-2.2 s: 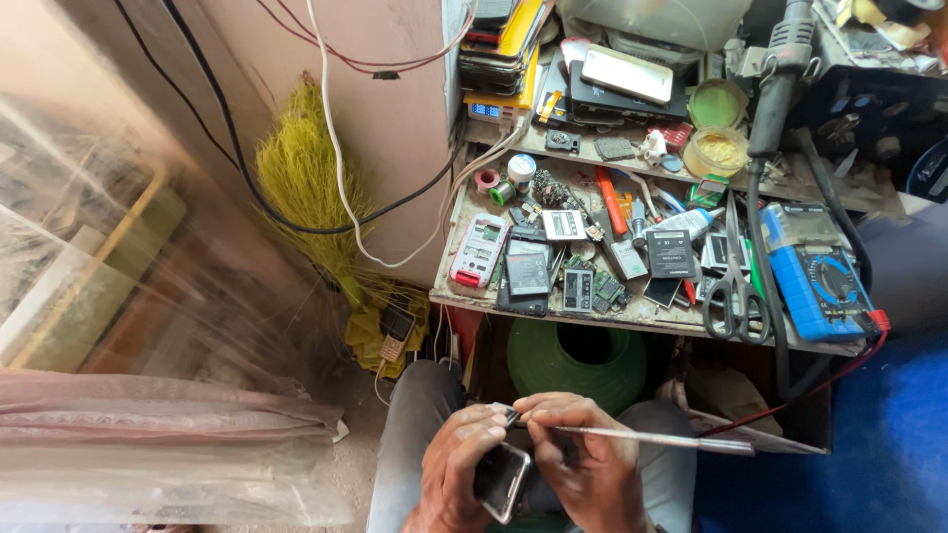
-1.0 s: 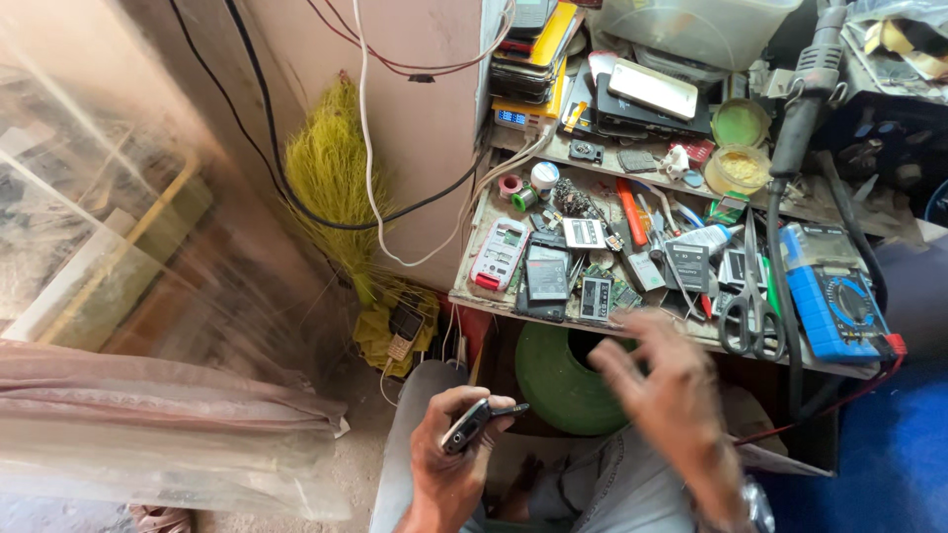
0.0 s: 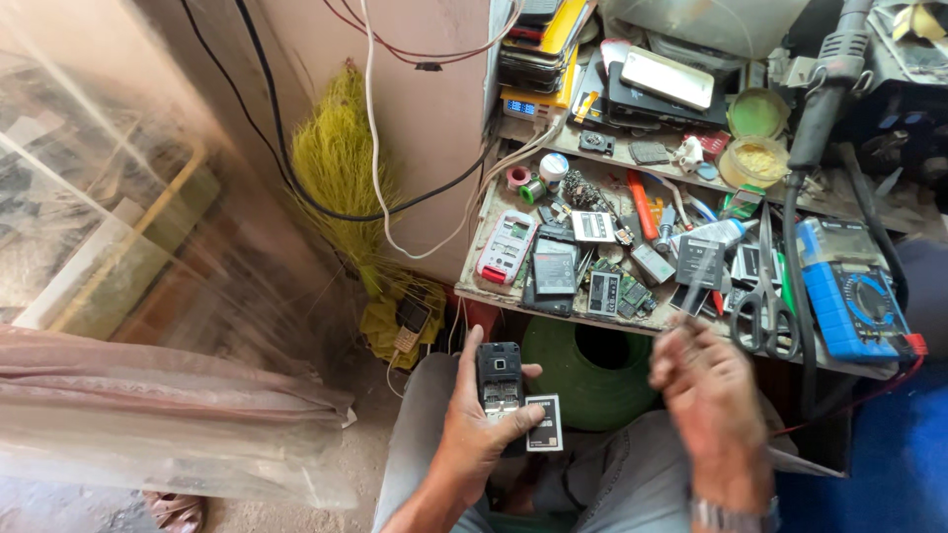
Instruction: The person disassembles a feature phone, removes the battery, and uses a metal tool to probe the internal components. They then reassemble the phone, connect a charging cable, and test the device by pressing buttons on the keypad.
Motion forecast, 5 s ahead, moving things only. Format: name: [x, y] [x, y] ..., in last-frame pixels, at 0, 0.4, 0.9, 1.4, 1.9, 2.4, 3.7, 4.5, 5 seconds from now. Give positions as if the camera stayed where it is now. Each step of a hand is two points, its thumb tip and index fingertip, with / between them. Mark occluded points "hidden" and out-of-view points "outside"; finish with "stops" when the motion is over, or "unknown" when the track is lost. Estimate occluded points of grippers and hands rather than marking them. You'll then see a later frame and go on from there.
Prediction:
black and silver feature phone: [501, 388] [501, 389] [503, 393] [501, 391] [500, 391] [501, 393] [499, 397] [464, 388] [477, 373]
black and silver phone battery: [544, 423] hidden hidden hidden hidden hidden hidden [514, 408] [523, 380]
thin metal pry tool: [692, 296] [607, 443] [592, 440] [585, 443] [596, 448] [594, 453] [595, 458] [679, 239] [672, 253]
left hand: [537, 410]/[476, 330] [537, 409]/[470, 332] [535, 412]/[475, 340] [531, 409]/[480, 339] [531, 408]/[480, 341] [534, 410]/[484, 342] [531, 408]/[482, 346] [506, 402]/[437, 334] [514, 382]/[445, 324]
right hand: [681, 334]/[672, 324] [527, 407]/[538, 399] [523, 404]/[529, 397] [511, 411]/[519, 401] [517, 408]/[527, 399] [512, 415]/[523, 408] [518, 415]/[530, 411] [665, 267]/[695, 252] [534, 393]/[531, 381]

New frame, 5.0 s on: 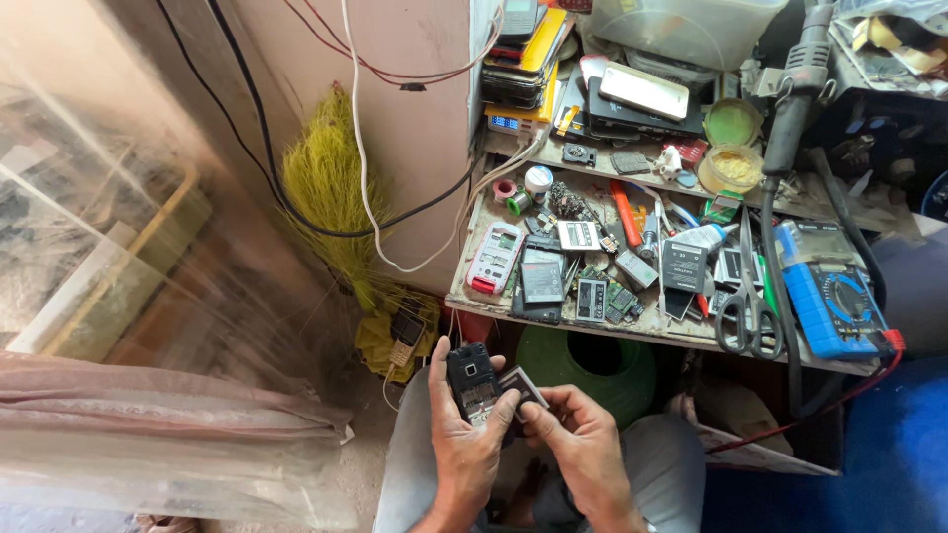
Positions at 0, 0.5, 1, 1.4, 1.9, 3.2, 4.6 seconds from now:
black and silver feature phone: [476, 386] [484, 397] [484, 404] [491, 415] [493, 419] [530, 423] [549, 430]
black and silver phone battery: [521, 392] [497, 414] [494, 423] [496, 437] [495, 436] hidden hidden
left hand: [513, 395]/[444, 339] [442, 394]/[443, 345] [483, 426]/[456, 353] [485, 433]/[469, 358] [486, 429]/[467, 354] [513, 447]/[519, 428] [510, 460]/[522, 453]
right hand: [533, 406]/[530, 394] [512, 444]/[506, 429] [494, 456]/[500, 440] [502, 460]/[527, 419] [521, 446]/[504, 432] [550, 441]/[542, 438] [567, 448]/[559, 446]

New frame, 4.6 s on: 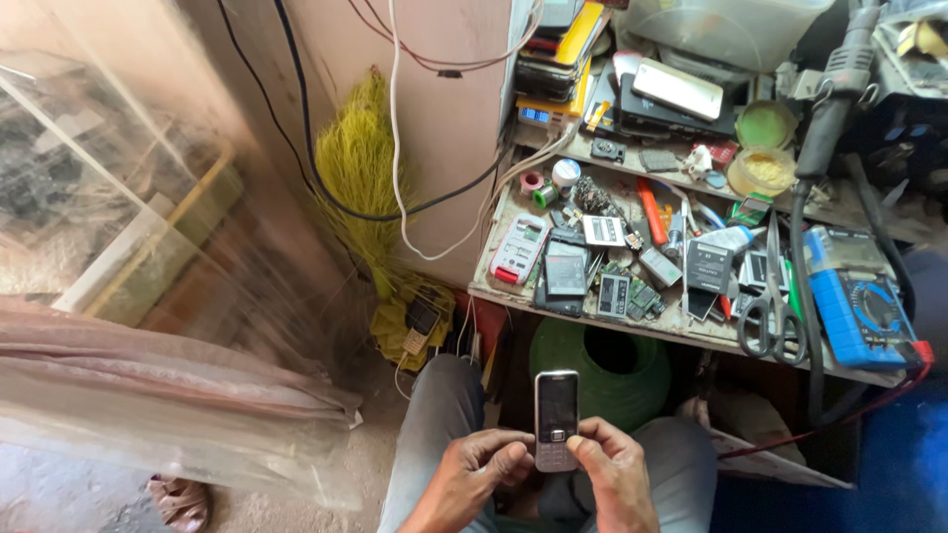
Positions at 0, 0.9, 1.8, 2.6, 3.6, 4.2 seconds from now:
black and silver feature phone: [557, 420] [543, 420] [541, 421] [533, 425] [306, 454] [367, 456]
left hand: [518, 446]/[530, 440] [523, 436]/[532, 437] [523, 437]/[530, 436] [516, 442]/[519, 444] [295, 462]/[311, 443] [367, 462]/[369, 438]
right hand: [574, 439]/[566, 437] [560, 439]/[554, 437] [558, 441]/[550, 437] [551, 444]/[546, 442] [473, 360]/[470, 364] [443, 344]/[446, 348]

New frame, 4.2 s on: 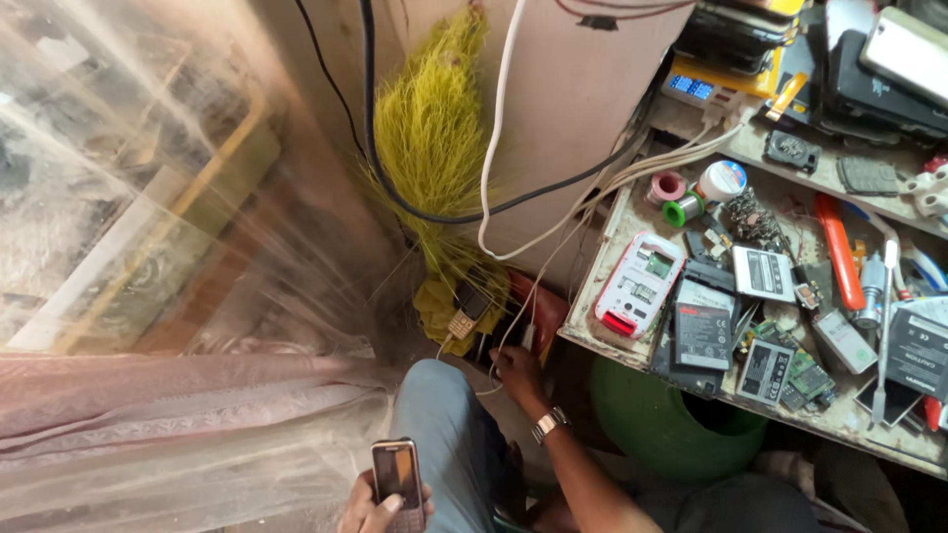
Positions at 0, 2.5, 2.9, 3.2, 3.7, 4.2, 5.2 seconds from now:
black and silver feature phone: [397, 483] outside outside outside outside outside [485, 498]
off-white charging cable: [515, 323] hidden [573, 459] [601, 500] [632, 513] [572, 400] [555, 294]
left hand: [397, 494]/[399, 458] outside/[471, 507] outside/[560, 499] outside/[551, 494] outside/[544, 502] outside/[501, 486] [504, 498]/[508, 439]
right hand: [488, 347]/[491, 351] [574, 503]/[572, 468] outside outside outside [576, 494]/[564, 480] [600, 287]/[603, 290]

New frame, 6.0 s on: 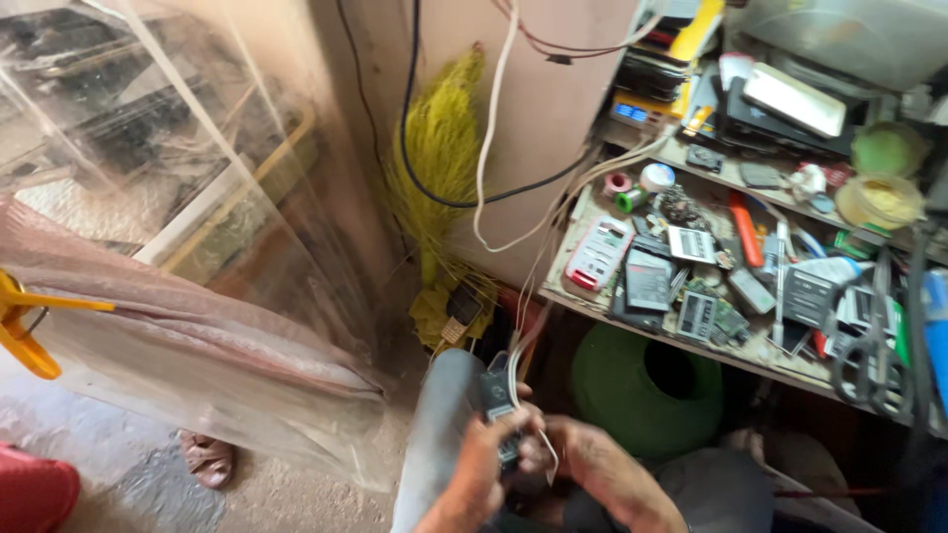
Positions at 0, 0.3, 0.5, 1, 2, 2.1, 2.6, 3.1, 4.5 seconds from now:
black and silver feature phone: [501, 415] [452, 385] [462, 380] [510, 430] [527, 459] [528, 459] [527, 458] [530, 458] [550, 443]
white charging cable: [518, 382] [567, 453] [615, 476] [631, 406] [594, 404] [596, 404] [585, 402] [591, 401] [610, 430]
left hand: [521, 415]/[522, 399] [473, 378]/[471, 357] [486, 380]/[479, 361] [533, 450]/[501, 393] [547, 482]/[517, 403] [547, 483]/[518, 404] [548, 482]/[522, 405] [545, 483]/[524, 404] [550, 450]/[531, 389]
right hand: [569, 436]/[540, 433] outside/[683, 512] outside/[770, 520] [604, 476]/[593, 456] [568, 459]/[569, 458] [568, 460]/[569, 459] [568, 459]/[564, 461] [567, 458]/[567, 461] [635, 454]/[652, 445]

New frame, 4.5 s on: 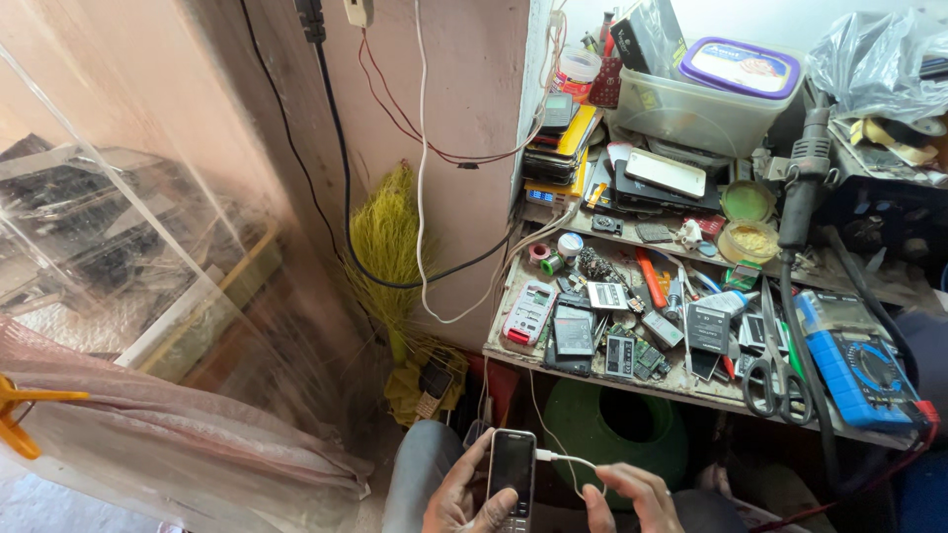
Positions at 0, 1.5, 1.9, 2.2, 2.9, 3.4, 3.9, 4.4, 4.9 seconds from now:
black and silver feature phone: [511, 480] [510, 462] [494, 459] [492, 465] [489, 465] [496, 462] [502, 457] [516, 456] [574, 495]
white charging cable: [567, 462] [591, 453] [569, 454] [572, 458] [569, 458] [573, 457] [575, 455] [556, 435] [530, 449]
left hand: [508, 484]/[493, 433] [505, 471]/[509, 448] [490, 469]/[494, 447] [487, 472]/[492, 451] [483, 469]/[484, 449] [490, 464]/[493, 444] [495, 461]/[500, 442] [515, 471]/[505, 447] [549, 528]/[545, 487]
right hand: [591, 481]/[605, 470] [533, 492]/[528, 473] [598, 521]/[590, 497] [720, 417]/[725, 403] [631, 384]/[634, 372] [634, 440]/[638, 426] [634, 451]/[635, 436] [548, 502]/[547, 473] [561, 522]/[564, 486]

